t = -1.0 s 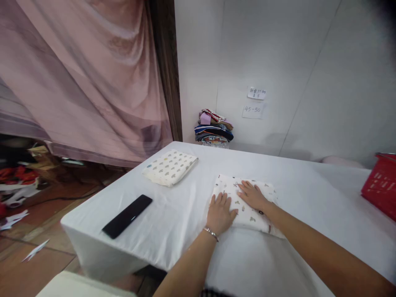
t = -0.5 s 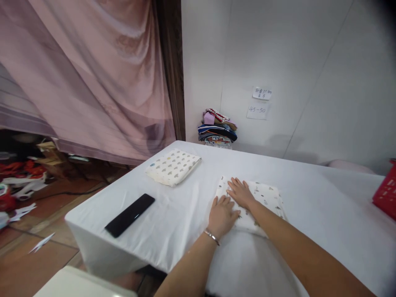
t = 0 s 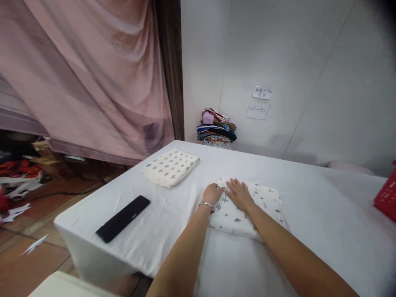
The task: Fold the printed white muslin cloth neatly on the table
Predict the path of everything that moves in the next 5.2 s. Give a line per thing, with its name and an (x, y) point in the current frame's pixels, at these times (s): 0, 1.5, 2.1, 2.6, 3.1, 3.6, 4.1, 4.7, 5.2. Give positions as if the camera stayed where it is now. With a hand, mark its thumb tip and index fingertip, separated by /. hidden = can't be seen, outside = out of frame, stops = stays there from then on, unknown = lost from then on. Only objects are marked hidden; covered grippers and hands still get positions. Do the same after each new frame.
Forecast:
white muslin cloth with small prints: (247, 210) (247, 210) (247, 210) (245, 210) (252, 206) (265, 197) (267, 198) (254, 207) (252, 203)
left hand: (223, 187)/(218, 187) (220, 184)/(219, 190) (220, 183)/(219, 184) (220, 184)/(219, 184) (219, 181)/(219, 182) (224, 185)/(224, 184) (250, 207)/(242, 195) (227, 197)/(225, 191) (261, 234)/(258, 228)
right hand: (227, 191)/(227, 183) (231, 189)/(228, 180) (230, 195)/(227, 190) (253, 190)/(253, 183) (265, 190)/(270, 188) (287, 207)/(282, 210) (294, 215)/(292, 216) (277, 246)/(273, 235) (278, 220)/(275, 216)

